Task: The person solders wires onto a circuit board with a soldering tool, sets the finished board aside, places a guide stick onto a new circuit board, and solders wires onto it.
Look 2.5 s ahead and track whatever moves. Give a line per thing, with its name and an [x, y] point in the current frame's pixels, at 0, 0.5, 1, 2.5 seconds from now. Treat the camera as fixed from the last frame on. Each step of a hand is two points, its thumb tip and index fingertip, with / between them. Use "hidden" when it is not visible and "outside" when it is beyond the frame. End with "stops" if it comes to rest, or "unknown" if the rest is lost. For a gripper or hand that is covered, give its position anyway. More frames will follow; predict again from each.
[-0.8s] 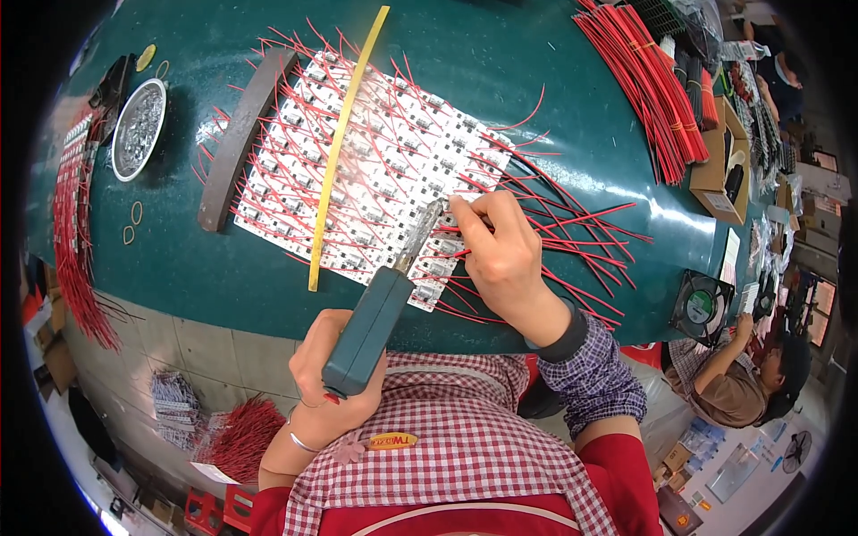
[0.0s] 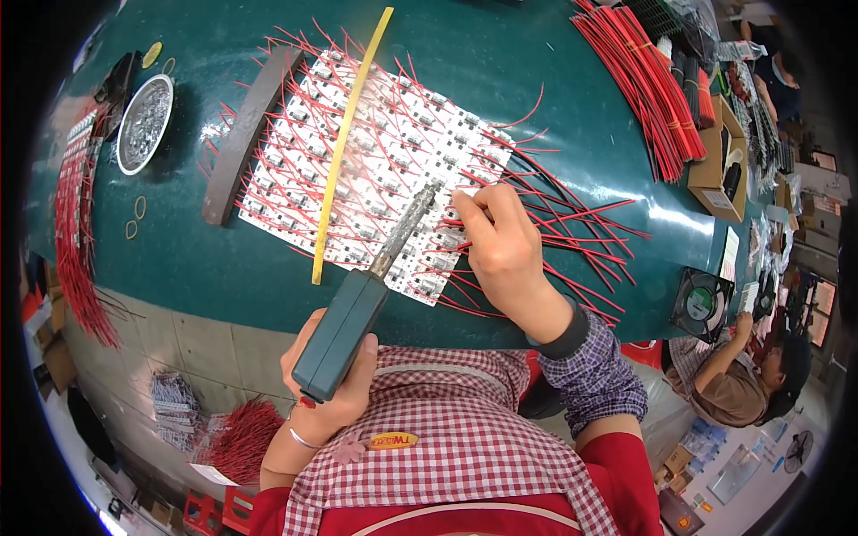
right hand: [477, 221]/[458, 192] [477, 228]/[455, 178] [465, 233]/[451, 213] [465, 237]/[451, 217]

